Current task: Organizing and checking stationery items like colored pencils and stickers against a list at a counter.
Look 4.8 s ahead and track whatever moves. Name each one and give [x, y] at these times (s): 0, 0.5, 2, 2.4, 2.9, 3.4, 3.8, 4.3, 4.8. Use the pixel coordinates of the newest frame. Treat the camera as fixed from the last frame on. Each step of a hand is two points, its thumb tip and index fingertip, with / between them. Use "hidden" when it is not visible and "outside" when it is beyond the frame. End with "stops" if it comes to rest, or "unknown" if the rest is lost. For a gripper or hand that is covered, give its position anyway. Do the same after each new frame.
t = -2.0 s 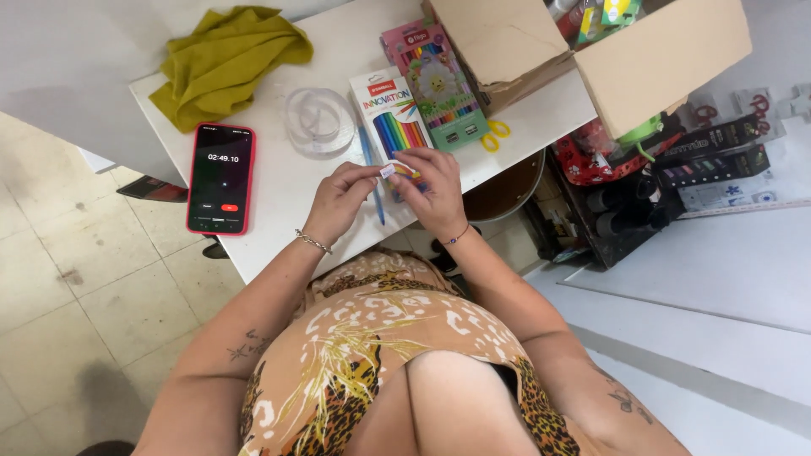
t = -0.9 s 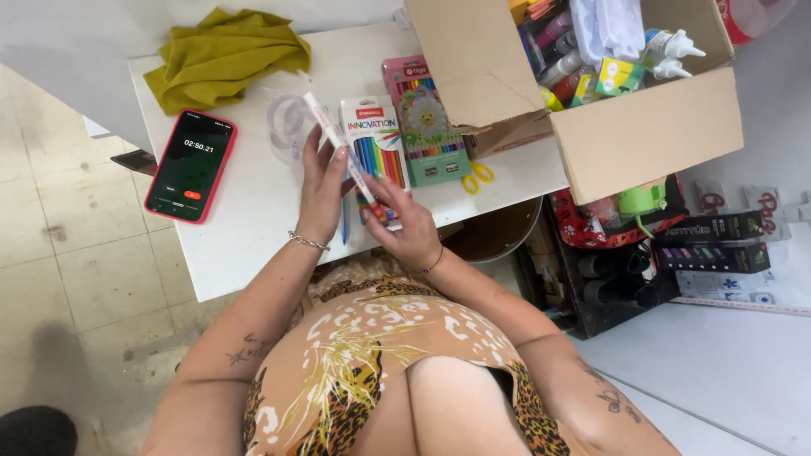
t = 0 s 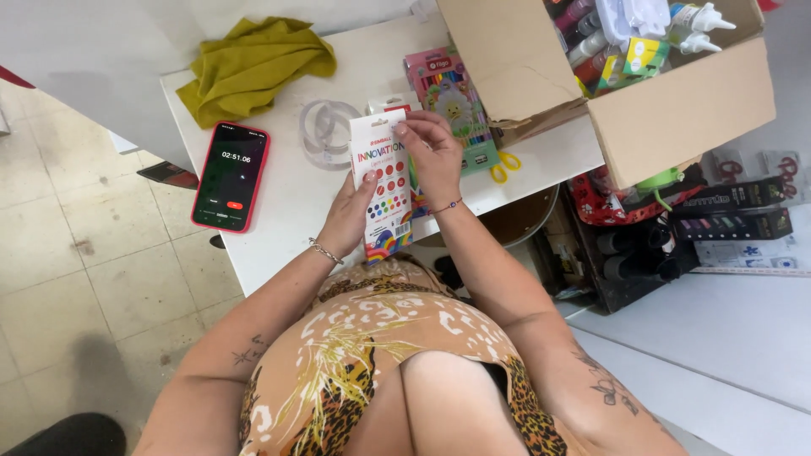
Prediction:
white Innovation colored pencil box: [384, 185] [383, 182] [436, 133] [448, 132] [450, 124] stops
white Innovation colored pencil box: [395, 105] [395, 105] [395, 105] [395, 105] [395, 105] [395, 105] [395, 105] [395, 105] [405, 152]
left hand: [380, 169]/[385, 167] [377, 171]/[382, 167] [372, 164]/[371, 153] [341, 172]/[339, 156] [346, 175]/[347, 163] [359, 186]/[361, 176] [354, 179]/[355, 163] [385, 183]/[387, 178] [378, 185]/[375, 157]
right hand: [398, 127]/[402, 122] [395, 130]/[401, 122] [469, 155]/[468, 143] [472, 148]/[483, 138] [383, 181]/[380, 172] [366, 182]/[365, 174] [382, 180]/[383, 175] [397, 182]/[400, 170] [397, 200]/[414, 158]

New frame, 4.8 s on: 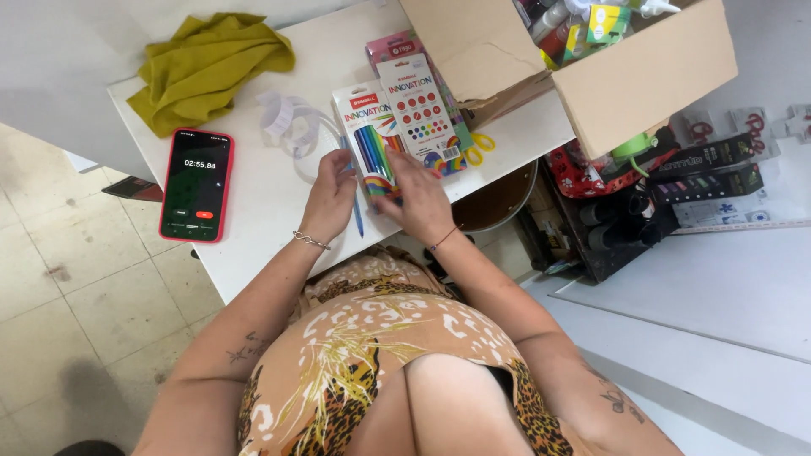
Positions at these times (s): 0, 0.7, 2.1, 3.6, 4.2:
white Innovation colored pencil box: [374, 143] [378, 143] [371, 183] [374, 181] [408, 118]
left hand: [350, 179]/[345, 151] [351, 178]/[344, 158] [366, 169]/[366, 154] [365, 164]/[363, 152] [373, 130]/[367, 117]
right hand: [371, 193]/[384, 148] [381, 190]/[395, 142] [400, 132]/[405, 127] [421, 131]/[428, 108] [422, 173]/[405, 147]

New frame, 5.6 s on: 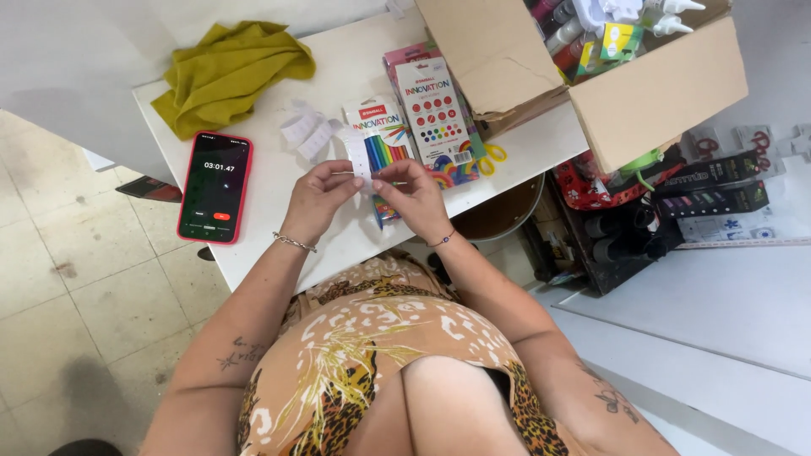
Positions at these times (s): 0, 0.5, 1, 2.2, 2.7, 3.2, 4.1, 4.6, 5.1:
white Innovation colored pencil box: [383, 147] [383, 147] [383, 147] [383, 147] [383, 147] [385, 153] [351, 166] [371, 192] [378, 191]
left hand: [363, 182]/[357, 166] [371, 188]/[368, 174] [343, 185]/[346, 177] [378, 184]/[375, 183] [378, 179]/[380, 174] [358, 176]/[364, 164] [340, 148]/[331, 141] [368, 175]/[364, 168] [375, 178]/[373, 173]
right hand: [373, 184]/[380, 173] [376, 184]/[376, 167] [382, 178]/[384, 173] [382, 185]/[383, 181] [385, 181]/[389, 170] [369, 207]/[385, 155] [408, 201]/[422, 164] [392, 152]/[397, 146] [397, 138]/[402, 137]

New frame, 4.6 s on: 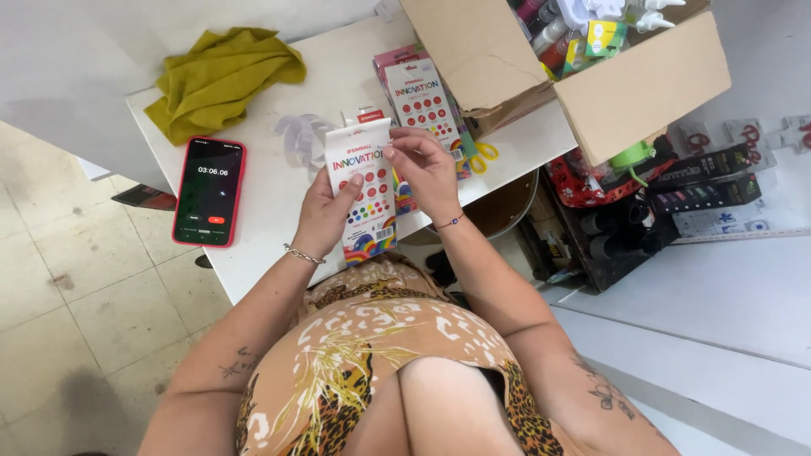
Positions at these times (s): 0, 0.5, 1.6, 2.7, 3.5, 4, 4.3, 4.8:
white Innovation colored pencil box: [364, 190] [371, 189] [352, 169] [428, 108] stops
curled strip of white sticker labels: [303, 138] [303, 138] [303, 138] [321, 130] stops
left hand: [360, 174]/[356, 168] [367, 177]/[366, 173] [332, 159]/[335, 151] [352, 177]/[348, 151] [358, 191]/[360, 167] [363, 186]/[364, 184] [373, 181]/[373, 177] [397, 221]/[400, 189]
right hand: [384, 151]/[388, 145] [389, 138]/[394, 136] [378, 190]/[386, 164] [374, 184]/[379, 170] [372, 181]/[366, 174] [380, 179]/[377, 168] [379, 188]/[381, 166] [410, 164]/[414, 147]

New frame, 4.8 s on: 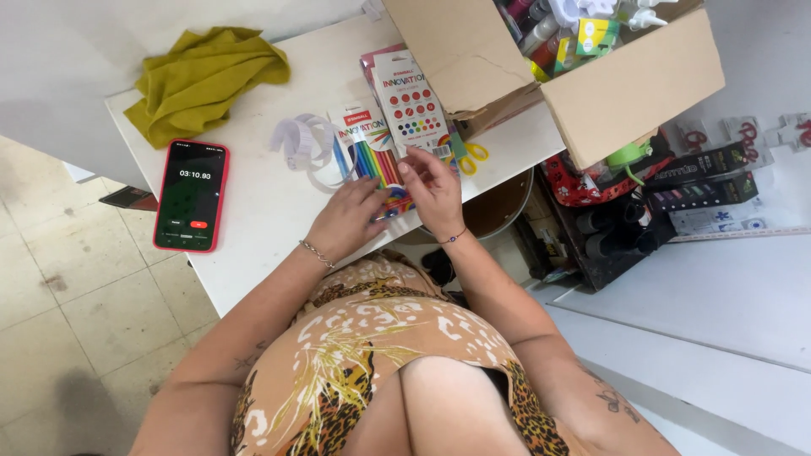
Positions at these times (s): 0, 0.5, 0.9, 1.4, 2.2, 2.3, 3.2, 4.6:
white Innovation colored pencil box: [371, 157] [371, 157] [366, 150] [350, 141] [364, 200] [366, 200] [376, 193] [413, 119]
left hand: [387, 224]/[390, 191] [379, 212]/[379, 187] [369, 188]/[362, 166] [325, 145]/[336, 134] [359, 182]/[355, 165] [360, 185]/[356, 165] [367, 188]/[363, 170] [322, 183]/[311, 171]
right hand: [399, 167]/[403, 150] [381, 208]/[372, 166] [381, 183]/[370, 155] [401, 189]/[458, 149] [387, 149]/[393, 145] [388, 149]/[394, 145] [390, 145]/[400, 144] [432, 152]/[442, 130]

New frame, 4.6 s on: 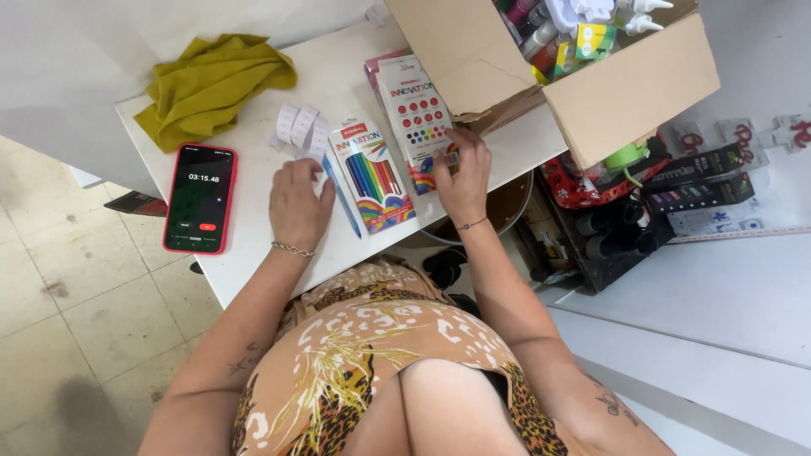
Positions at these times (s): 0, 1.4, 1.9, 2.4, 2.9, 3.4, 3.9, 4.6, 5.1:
white Innovation colored pencil box: [371, 174] [371, 174] [371, 174] [371, 174] [367, 167] [364, 173] [342, 188] [341, 221] [343, 214]
curled strip of white sticker labels: [302, 130] [317, 129] [302, 112] stops
left hand: [329, 184]/[318, 172] [339, 190]/[344, 179] [366, 183]/[368, 184] [373, 190]/[371, 184] [359, 202]/[360, 198] [344, 198]/[345, 191] [343, 167]/[317, 152] [347, 201]/[347, 194] [355, 201]/[356, 191]
right hand: [436, 153]/[447, 131] [369, 182]/[365, 173] [375, 186]/[371, 173] [379, 188]/[391, 162] [370, 204]/[373, 177] [365, 217]/[392, 167] [392, 234]/[417, 206] [378, 176]/[386, 172] [378, 173]/[385, 173]

